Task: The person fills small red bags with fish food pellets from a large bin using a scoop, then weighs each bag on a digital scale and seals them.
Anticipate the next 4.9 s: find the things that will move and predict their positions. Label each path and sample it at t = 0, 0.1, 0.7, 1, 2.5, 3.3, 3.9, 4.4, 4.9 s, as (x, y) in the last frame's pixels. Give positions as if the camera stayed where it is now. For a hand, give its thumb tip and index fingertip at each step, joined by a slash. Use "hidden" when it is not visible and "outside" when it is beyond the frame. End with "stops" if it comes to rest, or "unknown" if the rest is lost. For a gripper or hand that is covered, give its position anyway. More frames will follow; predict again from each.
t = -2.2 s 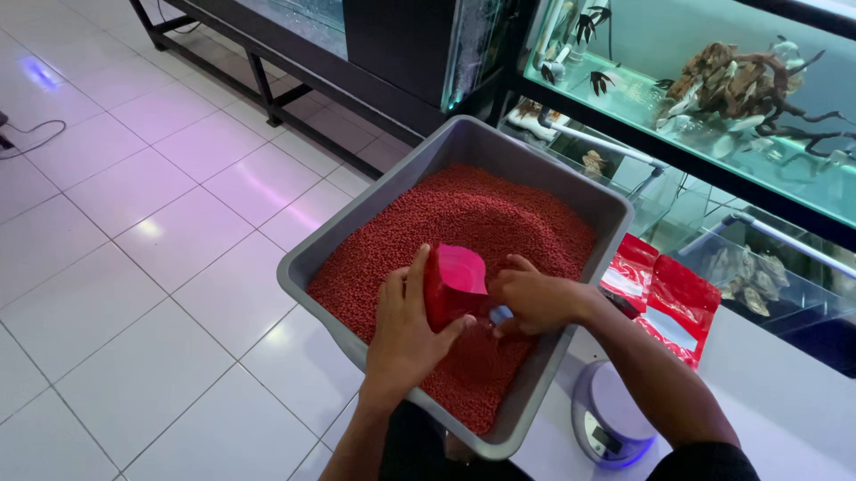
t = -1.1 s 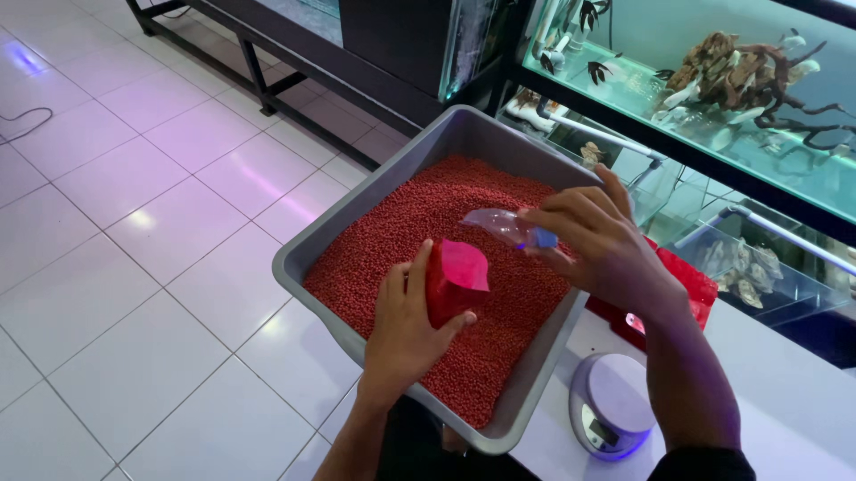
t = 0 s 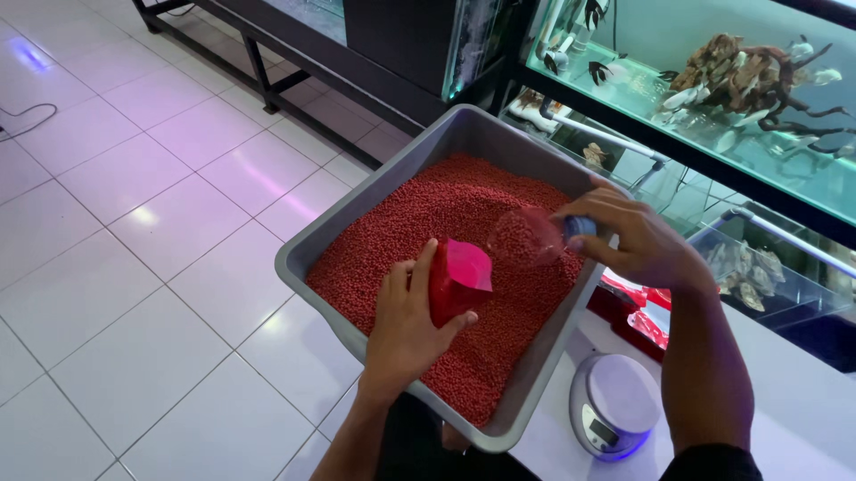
clear bottle scoop with blue cap: (538, 235) (522, 240) (492, 280) (481, 328) (472, 331) (508, 249) (486, 337) (498, 315) (512, 248)
right hand: (566, 245)/(554, 217) (546, 264)/(540, 221) (499, 293)/(488, 272) (491, 333)/(493, 327) (482, 343)/(488, 334) (533, 276)/(527, 231) (523, 341)/(522, 328) (521, 302)/(510, 293) (537, 267)/(526, 226)

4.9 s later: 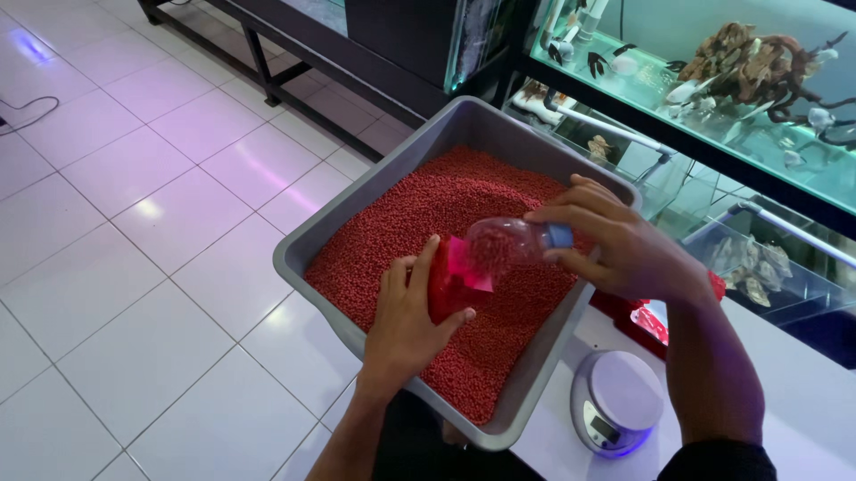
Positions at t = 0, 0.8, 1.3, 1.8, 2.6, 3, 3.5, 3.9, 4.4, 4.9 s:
red stand-up pouch: (456, 282) (450, 271) (454, 274) (455, 277) (455, 276) (458, 278) (456, 279) (436, 289) (524, 274) (709, 358)
clear bottle scoop with blue cap: (515, 243) (473, 347) (537, 230) (510, 227) (499, 315) (543, 233) (529, 226) (480, 329) (477, 322) (474, 316)
left hand: (474, 317)/(434, 239) (466, 304)/(421, 230) (468, 311)/(429, 236) (468, 314)/(430, 238) (469, 312)/(431, 237) (473, 315)/(435, 239) (470, 312)/(430, 237) (465, 313)/(417, 248) (542, 315)/(500, 259) (666, 363)/(660, 341)
right hand: (541, 263)/(530, 221) (486, 354)/(486, 350) (568, 222)/(548, 215) (537, 258)/(530, 217) (518, 304)/(512, 305) (589, 232)/(559, 216) (555, 259)/(550, 218) (477, 348)/(470, 281) (508, 372)/(549, 282) (694, 438)/(707, 363)

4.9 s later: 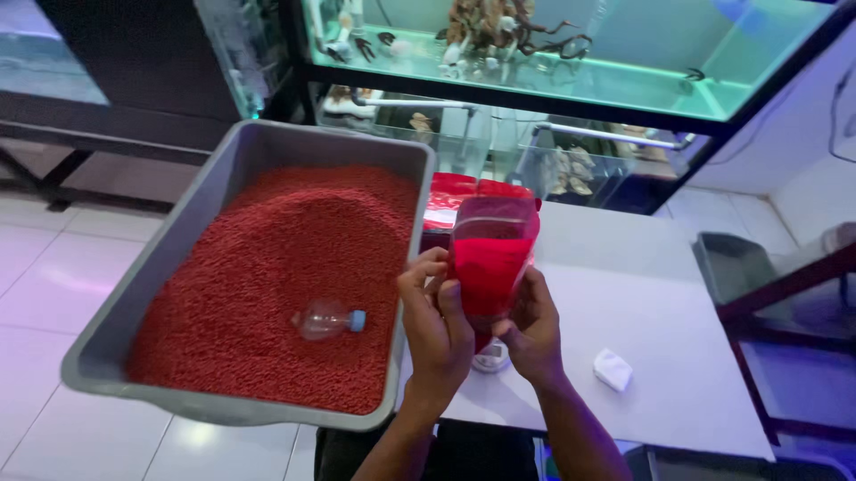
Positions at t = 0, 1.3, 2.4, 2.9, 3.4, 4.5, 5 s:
red stand-up pouch: (491, 261) (600, 346) (513, 299) (510, 296) (510, 296) (501, 304) (456, 318)
left hand: (447, 283)/(443, 267) (574, 332)/(591, 322) (482, 295)/(496, 276) (441, 311)/(451, 294) (452, 323)/(458, 302) (506, 342)/(480, 303) (456, 351)/(427, 311)
right hand: (500, 328)/(503, 265) (609, 372)/(599, 347) (554, 307)/(532, 286) (543, 344)/(539, 325) (532, 348)/(536, 325) (502, 372)/(548, 336) (489, 371)/(562, 320)

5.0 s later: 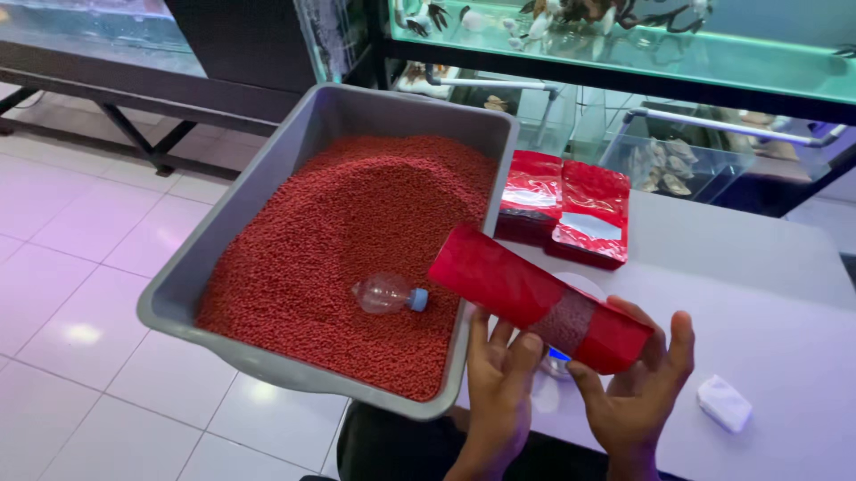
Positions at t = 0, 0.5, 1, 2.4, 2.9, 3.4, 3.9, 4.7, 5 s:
red stand-up pouch: (535, 299) (512, 283) (519, 290) (593, 287) (593, 287) (593, 287) (593, 287) (593, 299) (534, 293)
left hand: (534, 336)/(500, 288) (513, 331)/(492, 281) (513, 328)/(494, 288) (533, 330)/(518, 290) (535, 337)/(523, 298) (537, 338)/(530, 304) (538, 338)/(530, 302) (584, 324)/(573, 290) (550, 333)/(533, 297)
right hand: (570, 367)/(681, 315) (564, 339)/(664, 272) (556, 348)/(596, 306) (603, 359)/(629, 325) (583, 371)/(623, 327) (587, 369)/(622, 328) (586, 372)/(621, 329) (574, 366)/(614, 327) (569, 389)/(640, 349)

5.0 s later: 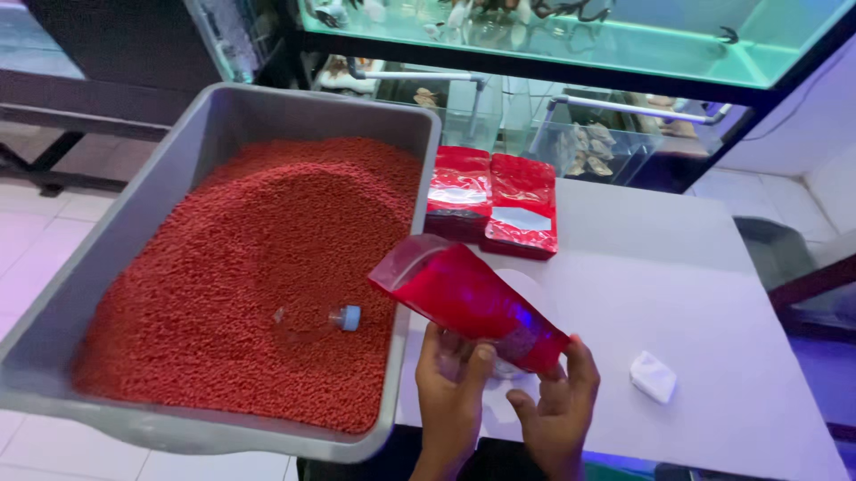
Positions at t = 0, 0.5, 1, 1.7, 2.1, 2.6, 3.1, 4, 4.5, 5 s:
red stand-up pouch: (471, 302) (430, 312) (430, 309) (519, 286) (536, 285) (536, 288) (535, 288) (606, 339) (643, 382) (644, 406)
left hand: (488, 347)/(469, 309) (436, 354)/(398, 300) (443, 355)/(401, 299) (501, 333)/(483, 269) (518, 323)/(498, 255) (501, 325)/(489, 264) (503, 325)/(489, 265) (568, 361)/(564, 312) (623, 404)/(620, 337) (636, 401)/(642, 374)
right hand: (514, 396)/(577, 345) (483, 369)/(547, 310) (483, 369)/(545, 308) (503, 339)/(529, 311) (516, 332)/(540, 296) (572, 342)/(592, 308) (562, 341)/(581, 308) (595, 377)/(614, 348) (636, 410)/(658, 374) (644, 409)/(669, 392)

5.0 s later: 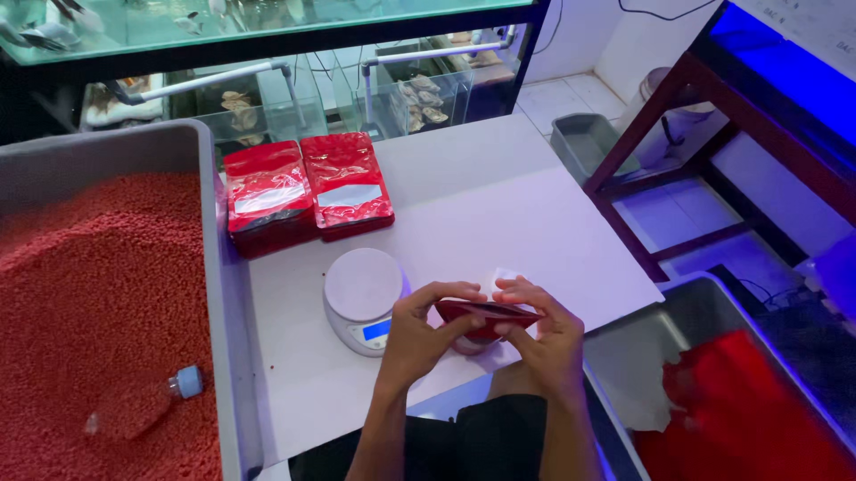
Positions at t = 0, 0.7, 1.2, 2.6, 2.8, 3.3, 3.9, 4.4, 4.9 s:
red stand-up pouch: (483, 322) (487, 331) (483, 332) (486, 326) (499, 326) (618, 347) (727, 394) (721, 383) (708, 381)
left hand: (481, 319)/(478, 294) (487, 318)/(486, 295) (470, 313)/(474, 291) (467, 316)/(456, 280) (480, 316)/(484, 294) (604, 332)/(605, 309) (681, 373)/(705, 358) (685, 362)/(706, 352) (676, 351)/(682, 354)
right hand: (493, 322)/(503, 299) (512, 318)/(508, 302) (516, 312)/(516, 300) (517, 314)/(520, 298) (530, 315)/(532, 304) (651, 352)/(656, 345) (758, 421)/(764, 406) (740, 409)/(742, 394) (733, 393)/(729, 385)

